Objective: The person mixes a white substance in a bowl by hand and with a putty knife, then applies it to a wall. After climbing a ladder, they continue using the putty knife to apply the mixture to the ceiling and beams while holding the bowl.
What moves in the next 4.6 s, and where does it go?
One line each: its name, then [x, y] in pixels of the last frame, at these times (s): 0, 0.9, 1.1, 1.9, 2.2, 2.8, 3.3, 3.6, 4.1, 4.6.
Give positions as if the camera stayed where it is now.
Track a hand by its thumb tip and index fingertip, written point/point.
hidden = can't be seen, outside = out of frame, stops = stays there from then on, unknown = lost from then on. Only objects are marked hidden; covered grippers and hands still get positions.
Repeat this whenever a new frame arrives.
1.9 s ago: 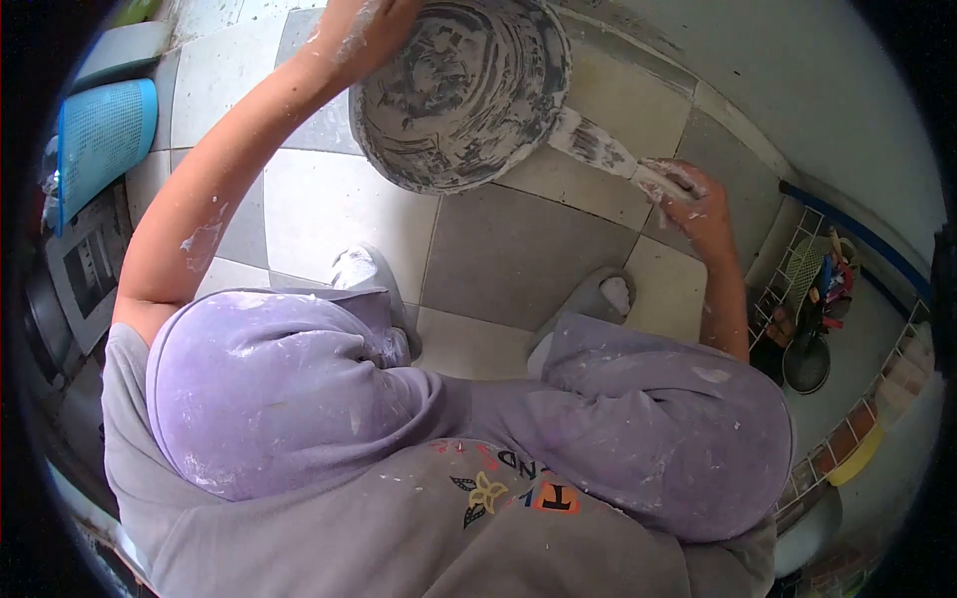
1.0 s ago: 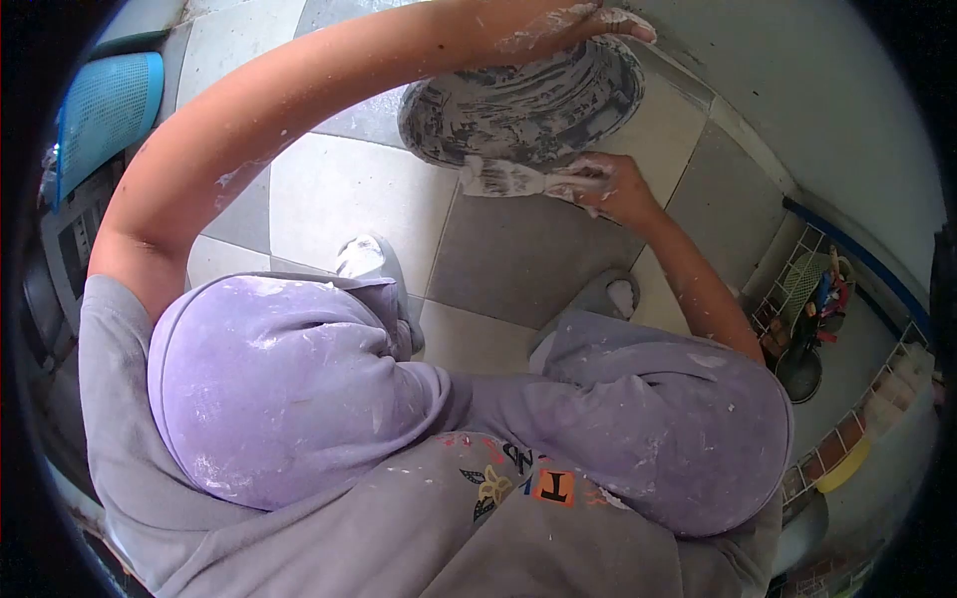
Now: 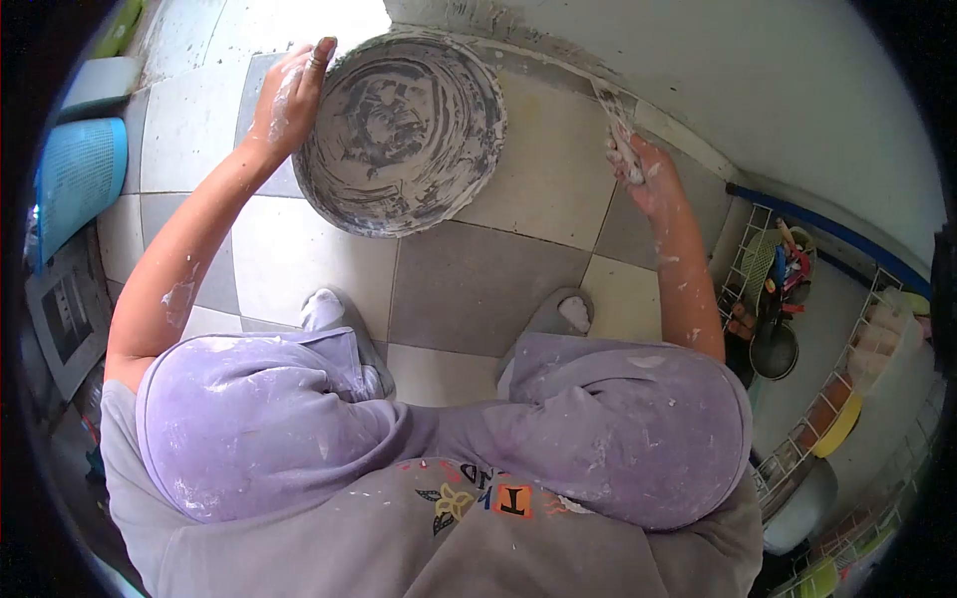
plaster-coated black bowl: [399, 133] [401, 135] [403, 135] [400, 136] [399, 135] [400, 136] [395, 135] [376, 139] [394, 158] [407, 159]
putty knife: [619, 129] [620, 101] [626, 88] [638, 80] [659, 90] [613, 66] [644, 102] [548, 174] [496, 184] [494, 196]
left hand: [328, 41]/[316, 74] [323, 45]/[313, 77] [325, 47]/[315, 76] [324, 46]/[313, 78] [318, 46]/[304, 86] [321, 46]/[310, 79] [317, 45]/[309, 78] [357, 35]/[342, 56] [424, 39]/[398, 36] [463, 44]/[428, 34]
right hand: [629, 134]/[615, 133] [634, 95]/[621, 93] [643, 80]/[634, 78] [643, 88]/[636, 78] [682, 97]/[668, 87] [631, 60]/[622, 58] [684, 101]/[650, 93] [573, 209]/[567, 175] [523, 229]/[520, 173] [518, 230]/[508, 188]

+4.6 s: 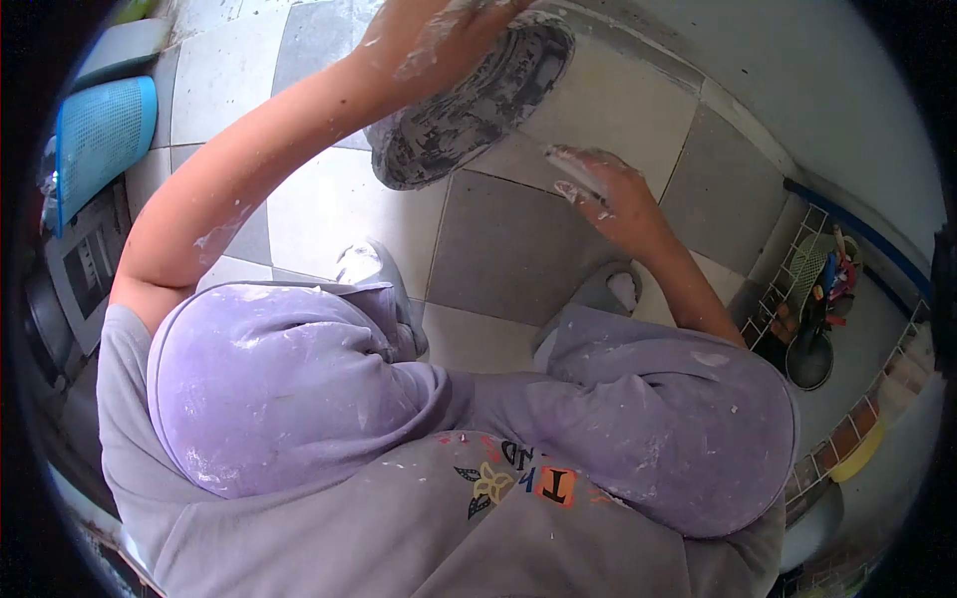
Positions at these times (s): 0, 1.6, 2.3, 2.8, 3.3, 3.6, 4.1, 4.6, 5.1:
plaster-coated black bowl: [471, 108] [439, 75] [455, 102] [459, 110] [451, 101] [446, 103] [460, 119] [436, 107] [436, 120]
putty knife: [556, 158] [531, 107] [524, 146] [487, 149] [499, 119] [494, 136] [477, 137] [501, 113] [439, 194]
left hand: outside outside [499, 34]/outside [509, 53]/outside [488, 39]/outside [477, 29]/outside [487, 76]/[447, 1] [418, 28]/[414, 6] [398, 95]/[397, 44]
right hand: [579, 198]/[572, 152] [557, 145]/[559, 110] [544, 180]/[541, 140] [498, 177]/[501, 144] [514, 143]/[518, 116] [509, 154]/[512, 128] [472, 152]/[478, 130] [514, 139]/[520, 105] [466, 216]/[456, 198]

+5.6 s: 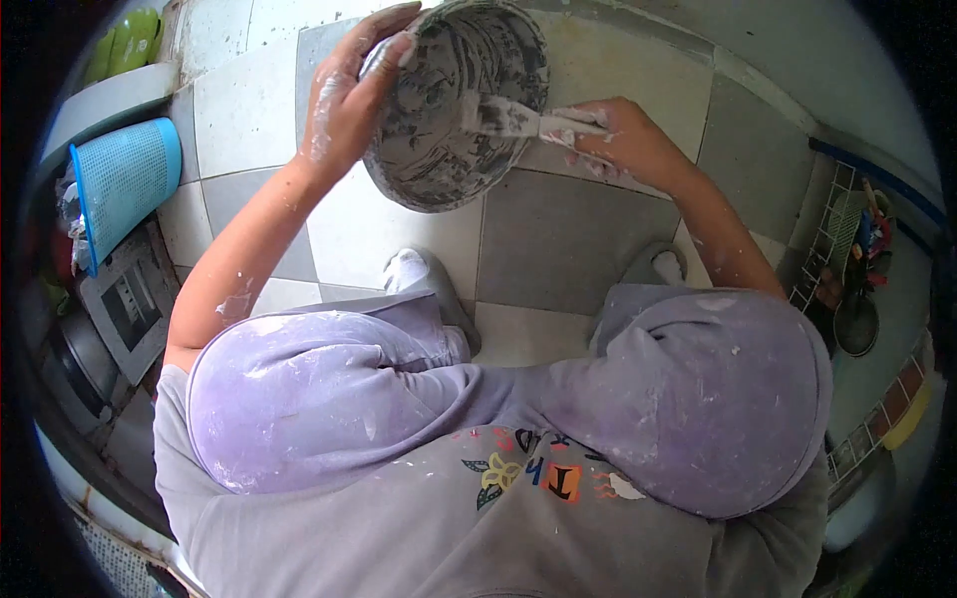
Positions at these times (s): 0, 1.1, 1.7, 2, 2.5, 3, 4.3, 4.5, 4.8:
plaster-coated black bowl: [455, 102] [461, 54] [501, 65] [521, 76] [519, 75] [518, 85] [511, 80] [520, 82] [521, 91]
putty knife: [526, 121] [611, 140] [602, 109] [568, 84] [520, 70] [538, 52] [557, 94] [513, 120] [516, 142]
left hand: [407, 42]/[421, 21] outside outside [530, 25]/outside [525, 28]/outside [516, 42]/[505, 9] [499, 34]/[505, 1] [511, 51]/[514, 8] [522, 56]/outside
right hand: [571, 145]/[553, 124] [666, 190]/[645, 148] [632, 133]/[617, 117] [572, 95]/[581, 99] [540, 89]/[546, 92] [538, 61]/[549, 58] [564, 116]/[568, 95] [535, 158]/[533, 136] [517, 156]/[508, 149]

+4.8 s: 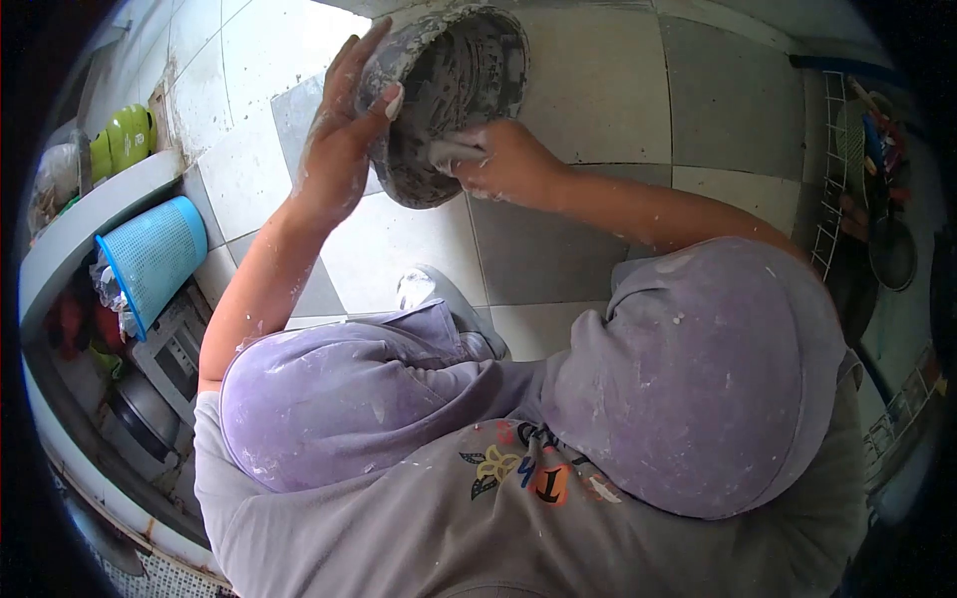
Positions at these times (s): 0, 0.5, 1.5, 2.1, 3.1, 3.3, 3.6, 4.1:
plaster-coated black bowl: [443, 105] [395, 90] [400, 94] [403, 94] [403, 98] [402, 102] [407, 102] [409, 104]
putty knife: [452, 152] [595, 67] outside [626, 4] outside outside outside outside
left hand: [392, 86]/[390, 31] [286, 85]/[284, 79] [314, 84]/[305, 76] [295, 83]/[307, 71] [287, 88]/[303, 77] [286, 98]/[296, 85] [283, 96]/[307, 86] [291, 107]/[327, 104]
right hand: [453, 165]/[449, 160] [648, 83]/[621, 86] outside outside outside outside outside outside

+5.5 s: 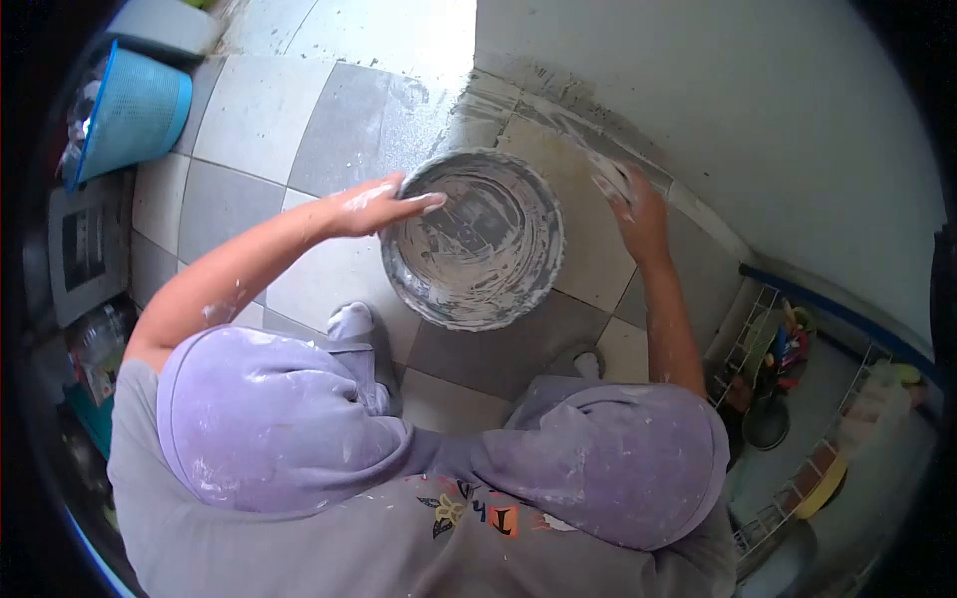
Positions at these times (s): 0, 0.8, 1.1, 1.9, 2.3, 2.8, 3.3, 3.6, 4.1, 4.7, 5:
plaster-coated black bowl: [471, 239] [443, 243] [442, 247] [436, 252] [442, 247] [455, 252] [487, 226] [831, 459] hidden hidden hidden
putty knife: [592, 155] [611, 144] [608, 116] [592, 114] [665, 250] [651, 245] [834, 360] hidden hidden hidden hidden
left hand: [436, 201]/[405, 194] [414, 184]/[385, 173] [402, 191]/[377, 182] [390, 198]/[370, 199] [391, 140]/[384, 175] [433, 132]/[447, 153] [449, 126]/[484, 124] [856, 554]/[859, 318] unknown
right hand: [606, 190]/[617, 164] [636, 186]/[646, 160] [626, 158]/[643, 139] [613, 157]/[625, 137] [662, 288]/[683, 272] [665, 270]/[674, 247] [893, 309]/[885, 279] unknown

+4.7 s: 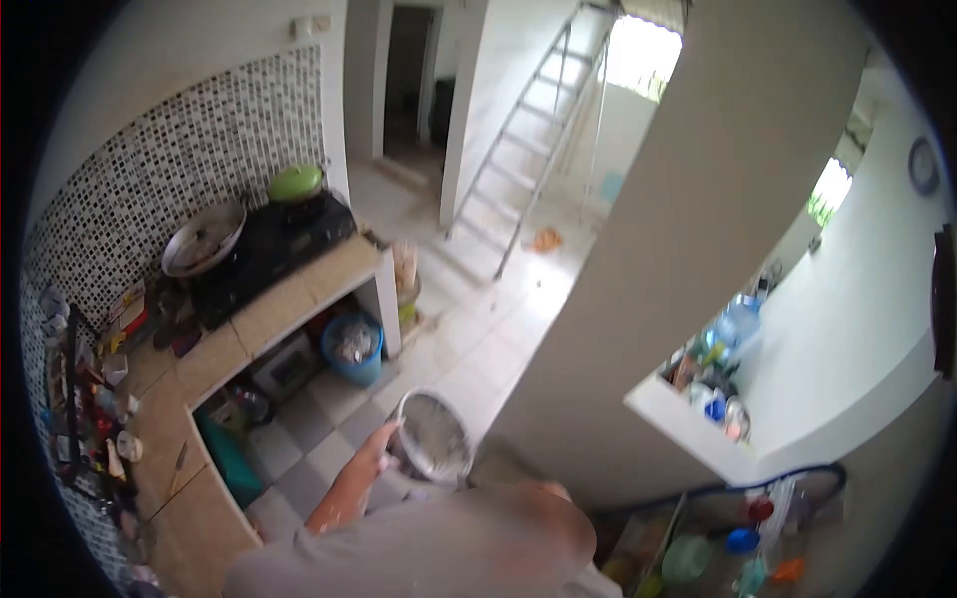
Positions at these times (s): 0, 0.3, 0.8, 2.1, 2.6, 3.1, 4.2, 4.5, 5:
plaster-coated black bowl: [434, 437] [365, 394] [356, 343] [464, 187] [489, 180] [498, 132] [529, 118] [552, 111] [573, 97]
putty knife: hidden hidden hidden [508, 188] [531, 179] [530, 133] [549, 115] [579, 103] [599, 89]
left hand: [400, 420]/[411, 427] [345, 392]/[347, 398] [329, 346]/[338, 353] [448, 178]/[453, 190] [480, 170]/[482, 183] [478, 129]/[484, 137] [507, 95]/[515, 106] [528, 76]/[528, 78] [546, 61]/[539, 62]
right hand: [524, 504]/[525, 495] [469, 454]/[474, 427] [448, 390]/[457, 376] [508, 192]/[516, 193] [538, 182]/[542, 184] [531, 141]/[532, 143] [544, 117]/[547, 119] [567, 106]/[571, 110] [589, 90]/[595, 95]

